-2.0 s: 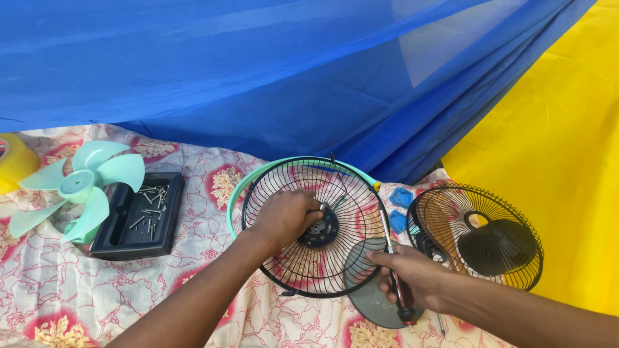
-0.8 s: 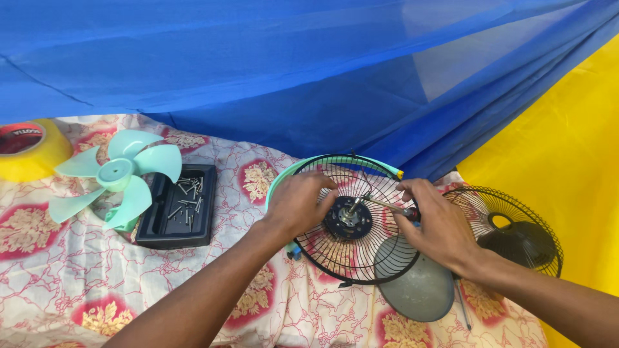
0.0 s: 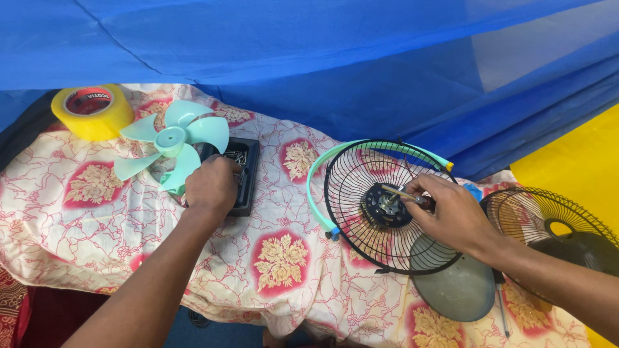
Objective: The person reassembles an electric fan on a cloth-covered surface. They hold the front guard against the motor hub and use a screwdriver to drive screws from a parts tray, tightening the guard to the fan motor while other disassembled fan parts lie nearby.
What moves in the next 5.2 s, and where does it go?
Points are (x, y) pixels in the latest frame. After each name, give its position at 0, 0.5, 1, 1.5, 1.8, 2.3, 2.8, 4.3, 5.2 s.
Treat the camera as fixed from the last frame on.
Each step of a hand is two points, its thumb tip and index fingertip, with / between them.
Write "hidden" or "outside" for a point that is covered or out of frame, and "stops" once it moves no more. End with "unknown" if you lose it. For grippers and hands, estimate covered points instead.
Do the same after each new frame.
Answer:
screwdriver with dark red handle: (412, 197) (418, 204) (420, 205) (434, 207) (437, 210) (448, 215) (449, 201) (463, 189) (462, 185)
left hand: (229, 176)/(239, 170) (233, 174)/(235, 169) (237, 165)/(235, 160) (232, 168)/(231, 165) (233, 168)/(232, 162) (232, 168)/(229, 161) (273, 148)/(268, 146) (356, 161)/(345, 137) (347, 150)/(344, 149)
right hand: (407, 202)/(410, 195) (414, 211)/(418, 201) (417, 212)/(420, 203) (432, 213)/(438, 209) (435, 217)/(441, 213) (446, 221)/(451, 217) (444, 214)/(447, 214) (459, 196)/(462, 189) (455, 190)/(461, 189)

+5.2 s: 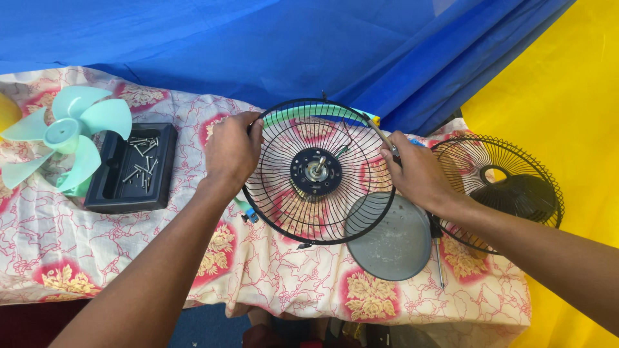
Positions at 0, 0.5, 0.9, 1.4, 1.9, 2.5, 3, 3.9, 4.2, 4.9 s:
screwdriver with dark red handle: (389, 144) (387, 143) (386, 145) (385, 152) (387, 155) (346, 147) (335, 139) (328, 146) (327, 147) (320, 141)
left hand: (259, 121)/(260, 120) (261, 127)/(259, 135) (269, 131)/(255, 114) (322, 190)/(323, 149) (322, 194)/(326, 152) (322, 190)/(323, 150) (321, 190)/(320, 152) (321, 189)/(320, 158) stops
right hand: (381, 150)/(389, 148) (381, 149)/(389, 147) (382, 151)/(390, 148) (381, 159)/(388, 153) (383, 164)/(391, 159) (342, 157)/(349, 157) (327, 158)/(328, 156) (330, 158)/(335, 154) (331, 166)/(332, 156) (330, 164)/(343, 158)

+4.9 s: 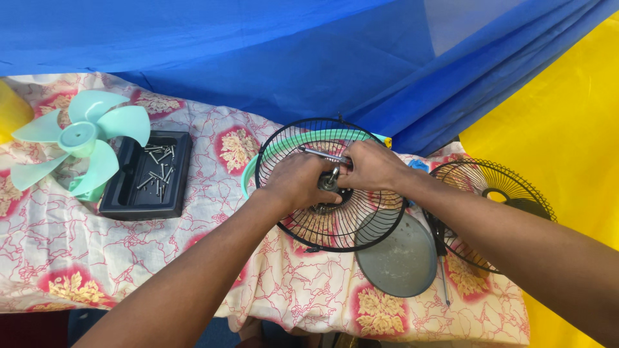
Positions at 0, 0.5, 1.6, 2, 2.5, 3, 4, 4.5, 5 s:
screwdriver with dark red handle: (335, 158) (326, 119) (189, 126) (287, 125) (355, 132) (379, 123) (347, 156) (338, 157) (336, 157)
left hand: (338, 203)/(338, 174) (334, 192)/(325, 152) (144, 184)/(143, 174) (140, 186)/(142, 177) (163, 163)/(149, 149) (359, 135)/(360, 138) (330, 194)/(329, 166) (339, 189)/(334, 168) (336, 178)/(328, 169)
right hand: (344, 181)/(356, 175) (330, 144)/(340, 137) (193, 139)/(200, 135) (289, 138)/(294, 134) (352, 148)/(357, 142) (358, 146)/(357, 139) (344, 171)/(353, 167) (336, 171)/(349, 167) (335, 171)/(349, 169)

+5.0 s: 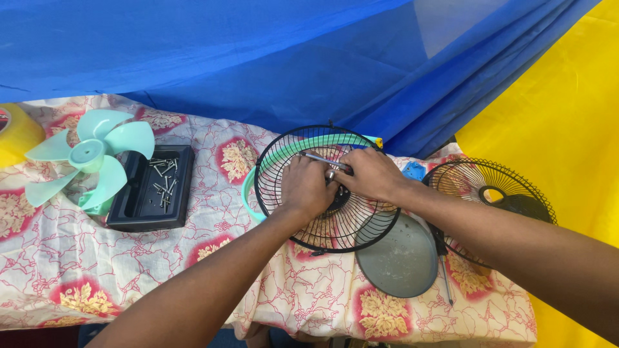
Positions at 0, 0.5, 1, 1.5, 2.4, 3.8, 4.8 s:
screwdriver with dark red handle: (335, 163) (341, 160) (336, 161) (336, 159) (329, 159) (348, 145) (375, 156)
right hand: (334, 176)/(348, 174) (342, 174)/(345, 168) (336, 176)/(350, 174) (335, 173)/(343, 167) (335, 172)/(343, 166) (350, 165)/(359, 150) (390, 163)/(378, 149)

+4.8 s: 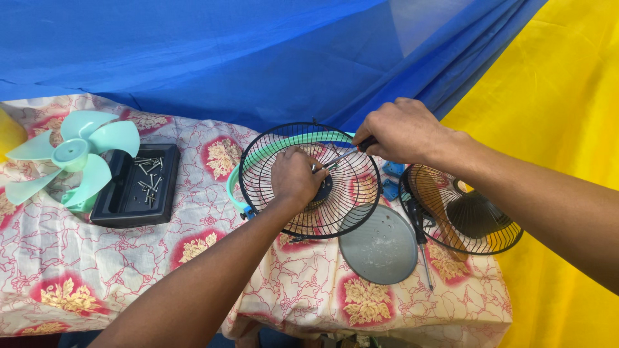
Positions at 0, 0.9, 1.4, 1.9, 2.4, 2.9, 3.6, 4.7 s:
screwdriver with dark red handle: (354, 150) (346, 140) (339, 130) (333, 129) (338, 130) (339, 129) (339, 125) (346, 129)
right hand: (368, 156)/(357, 143) (358, 141)/(351, 126) (345, 124)/(338, 108) (323, 95)/(327, 89) (331, 90)/(341, 92) (338, 90)/(346, 83) (340, 96)/(338, 92) (340, 81)/(345, 102)

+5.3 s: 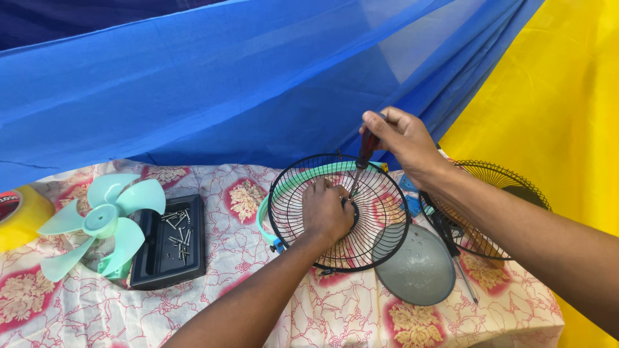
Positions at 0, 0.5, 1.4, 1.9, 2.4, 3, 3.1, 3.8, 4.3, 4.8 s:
screwdriver with dark red handle: (364, 158) (370, 155) (358, 163) (356, 169) (369, 170) (365, 160) (364, 159) (360, 159) (364, 161) (366, 166)
right hand: (370, 116)/(366, 128) (392, 104)/(360, 121) (359, 143)/(354, 137) (363, 159)/(363, 145) (391, 134)/(366, 149) (361, 126)/(366, 125) (363, 123)/(363, 124) (362, 130)/(353, 130) (366, 135)/(366, 129) (364, 138)/(376, 132)

